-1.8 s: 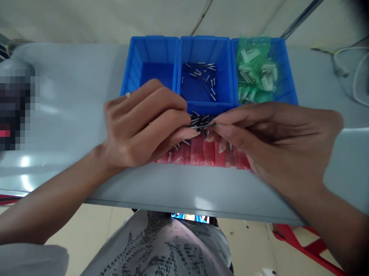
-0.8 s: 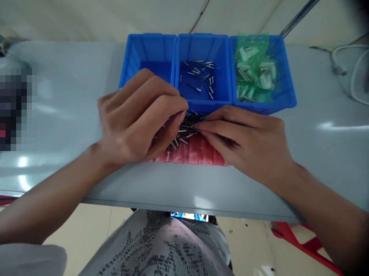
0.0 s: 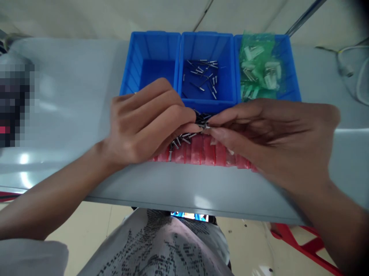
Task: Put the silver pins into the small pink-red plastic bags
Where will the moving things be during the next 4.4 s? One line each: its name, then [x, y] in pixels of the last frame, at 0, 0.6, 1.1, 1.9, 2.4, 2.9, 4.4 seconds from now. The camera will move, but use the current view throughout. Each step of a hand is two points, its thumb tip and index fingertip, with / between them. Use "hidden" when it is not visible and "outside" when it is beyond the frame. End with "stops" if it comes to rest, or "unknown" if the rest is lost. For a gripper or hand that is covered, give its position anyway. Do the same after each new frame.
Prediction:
silver rivet pin: [204, 126] [217, 64] hidden hidden hidden hidden hidden
left hand: [188, 122]/[187, 120] [169, 106]/[181, 92] [174, 104]/[175, 102] [158, 102]/[173, 95] [183, 121]/[189, 114] [188, 126]/[185, 114] [184, 129]/[186, 114]
right hand: [211, 130]/[214, 122] [249, 96]/[252, 62] [210, 133]/[194, 125] [211, 130]/[203, 131] [225, 119]/[224, 113] [222, 120]/[228, 104] [224, 128]/[227, 119]

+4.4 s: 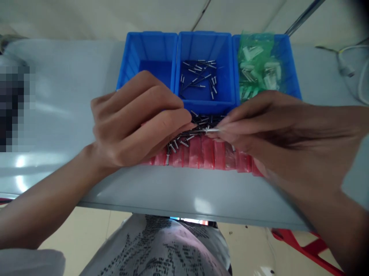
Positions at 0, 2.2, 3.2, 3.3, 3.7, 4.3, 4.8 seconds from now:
left hand: [181, 132]/[182, 117] [168, 108]/[181, 97] [180, 134]/[184, 122] unknown

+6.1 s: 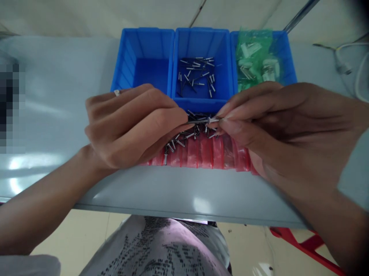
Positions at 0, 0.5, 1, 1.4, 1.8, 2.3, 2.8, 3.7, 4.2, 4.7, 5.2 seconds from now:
silver rivet pin: hidden hidden hidden hidden [196, 111] [202, 120] [218, 47] hidden hidden hidden hidden
silver rivet pin: hidden hidden hidden hidden hidden hidden hidden hidden hidden [203, 130] [203, 120]
left hand: [180, 128]/[180, 118] [171, 115]/[171, 98] [147, 92]/[156, 90] [159, 101]/[164, 97] [178, 130]/[179, 120] [184, 134]/[175, 109] [159, 97]/[164, 83] [158, 102]/[170, 90] [163, 106]/[177, 97] [182, 127]/[186, 126] [181, 124]/[177, 118]
right hand: [223, 121]/[227, 112] [221, 126]/[205, 109] [162, 140]/[159, 142] [194, 130]/[190, 140] [218, 116]/[211, 100] [220, 127]/[225, 109] [243, 96]/[255, 46] [202, 142]/[190, 141] [198, 145]/[187, 143] [209, 132]/[208, 123] [225, 118]/[230, 111]

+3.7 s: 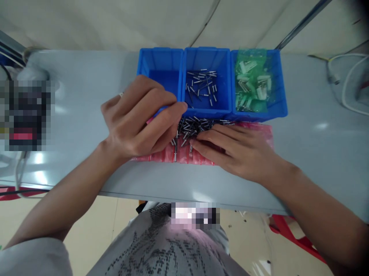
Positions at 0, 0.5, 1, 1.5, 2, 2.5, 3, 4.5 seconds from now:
silver rivet pin: hidden hidden hidden hidden hidden hidden [207, 127] [220, 82]
left hand: [173, 115]/[183, 108] [177, 117]/[188, 112] [191, 134]/[194, 133] [190, 131]/[187, 128] [175, 112]/[176, 110] [177, 119]/[193, 111] [193, 137]/[199, 122] [168, 107]/[176, 92]
right hand: [206, 144]/[196, 143] [202, 146]/[194, 145] [211, 138]/[210, 132] [223, 128]/[226, 125] [238, 113]/[237, 83] [206, 140]/[199, 138] [218, 131]/[212, 134] [232, 117]/[230, 96]

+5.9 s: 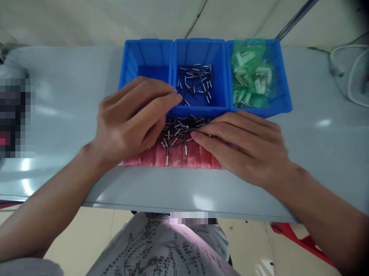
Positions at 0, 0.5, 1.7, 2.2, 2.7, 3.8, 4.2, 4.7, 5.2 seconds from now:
silver rivet pin: hidden hidden hidden hidden [211, 119] [214, 80] hidden hidden hidden
silver rivet pin: hidden hidden hidden hidden hidden hidden hidden [198, 130] [208, 124]
left hand: [159, 112]/[184, 99] [184, 136]/[190, 125] [165, 114]/[179, 107] [162, 115]/[177, 108] [177, 129]/[185, 124] [163, 112]/[170, 86] [163, 113]/[174, 100] [170, 117]/[177, 110] [180, 129]/[182, 125]
right hand: [202, 139]/[198, 141] [224, 123]/[216, 124] [206, 136]/[190, 135] [200, 143]/[192, 138] [225, 121]/[216, 119] [237, 109]/[237, 84] [205, 139]/[193, 139] [211, 133]/[200, 135] [218, 126]/[221, 112]

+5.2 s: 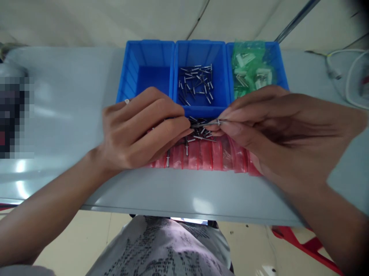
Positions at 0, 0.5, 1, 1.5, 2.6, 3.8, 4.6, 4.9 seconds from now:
silver rivet pin: [210, 123] [206, 127] [200, 128] hidden hidden hidden hidden hidden
silver rivet pin: hidden hidden hidden hidden [211, 125] [212, 77] hidden hidden
left hand: [181, 129]/[183, 124] [180, 128]/[185, 125] [179, 129]/[184, 125] [165, 111]/[176, 97] [180, 134]/[188, 124] [168, 121]/[178, 107] [170, 122]/[179, 112] [179, 133]/[181, 122]
right hand: [221, 125]/[225, 110] [220, 125]/[220, 125] [210, 132]/[209, 132] [201, 143]/[191, 137] [224, 126]/[223, 123] [239, 107]/[240, 75] [214, 135]/[203, 139] unknown

